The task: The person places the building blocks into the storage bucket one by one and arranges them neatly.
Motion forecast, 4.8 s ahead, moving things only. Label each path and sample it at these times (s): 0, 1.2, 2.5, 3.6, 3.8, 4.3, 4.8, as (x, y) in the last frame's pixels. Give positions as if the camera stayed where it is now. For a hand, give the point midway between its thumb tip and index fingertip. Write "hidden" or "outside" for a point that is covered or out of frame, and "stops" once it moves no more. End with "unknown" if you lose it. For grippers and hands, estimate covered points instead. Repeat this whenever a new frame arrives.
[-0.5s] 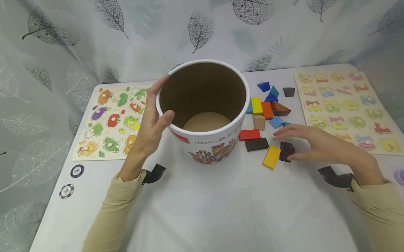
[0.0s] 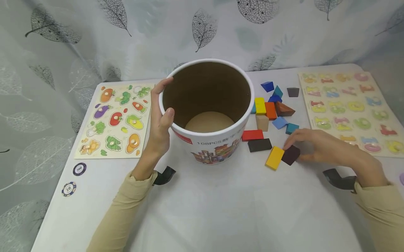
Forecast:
dark purple block: (290, 155) (220, 80) hidden hidden hidden hidden hidden
yellow rectangular block: (275, 157) (275, 157) (275, 157) (274, 161) (273, 161) (282, 140) (229, 83)
right hand: (294, 156) (232, 84) (256, 91) (275, 164) (272, 167) (280, 145) (234, 86)

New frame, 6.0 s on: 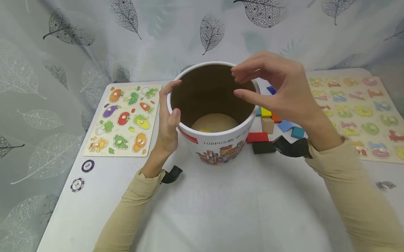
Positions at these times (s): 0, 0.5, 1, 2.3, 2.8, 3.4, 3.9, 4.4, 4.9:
black rectangular block: (264, 148) (264, 148) (264, 147) (257, 84) (228, 84) (225, 91) hidden hidden hidden
right hand: (239, 85) (274, 124) (266, 152) (262, 89) (231, 89) (232, 86) (273, 86) (261, 139) (263, 143)

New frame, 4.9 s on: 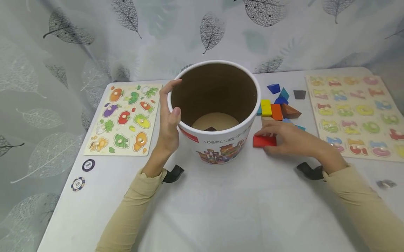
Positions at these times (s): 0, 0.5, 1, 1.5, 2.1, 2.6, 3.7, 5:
red rectangular block: (264, 141) (281, 70) (228, 87) (213, 125) hidden hidden hidden hidden
teal cube block: (301, 128) (301, 128) (301, 128) (301, 128) (301, 128) (298, 131) (235, 83) (220, 127)
right hand: (264, 142) (283, 74) (230, 89) (251, 84) (297, 126) (296, 136) (236, 88) (276, 96)

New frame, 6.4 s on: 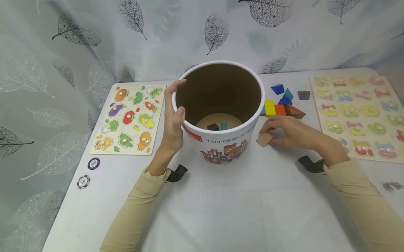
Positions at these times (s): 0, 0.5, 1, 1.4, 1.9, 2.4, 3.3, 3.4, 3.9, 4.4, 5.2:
plain wooden block: (264, 139) (284, 98) (224, 85) (220, 87) (221, 119) stops
brown triangular block: (295, 111) (295, 111) (295, 111) (295, 111) (295, 111) (295, 111) (294, 111) (297, 107) (269, 72) (227, 89) (230, 113)
right hand: (268, 141) (284, 103) (232, 87) (228, 89) (261, 67) (305, 87) (292, 112) (294, 107) (270, 78) (228, 96) (254, 86)

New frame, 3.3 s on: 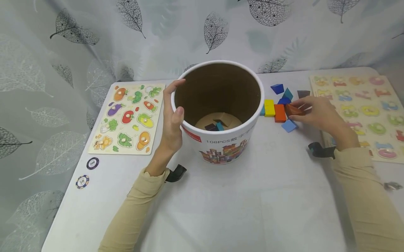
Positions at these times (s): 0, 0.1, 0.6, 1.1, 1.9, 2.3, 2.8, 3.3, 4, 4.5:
brown triangular block: (294, 111) (297, 107) (268, 72) (225, 89) (230, 114) (232, 125) stops
light blue square block: (289, 126) (289, 126) (289, 126) (289, 126) (289, 126) (289, 126) (289, 127) (291, 121) (232, 79) (223, 85)
right hand: (292, 111) (294, 107) (269, 78) (227, 96) (253, 86) (293, 100) (289, 130) (294, 125) (242, 84) (230, 91)

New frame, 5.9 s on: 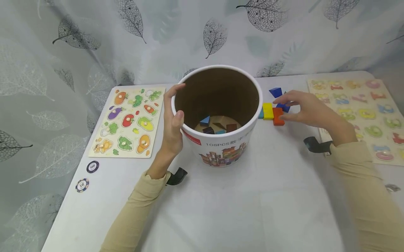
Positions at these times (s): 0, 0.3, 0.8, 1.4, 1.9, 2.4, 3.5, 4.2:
orange rectangular block: (278, 116) (277, 117) (284, 124) (289, 122) (258, 72) (221, 83) hidden hidden
right hand: (279, 111) (275, 119) (279, 126) (291, 122) (269, 71) (230, 83) (266, 93) (270, 113)

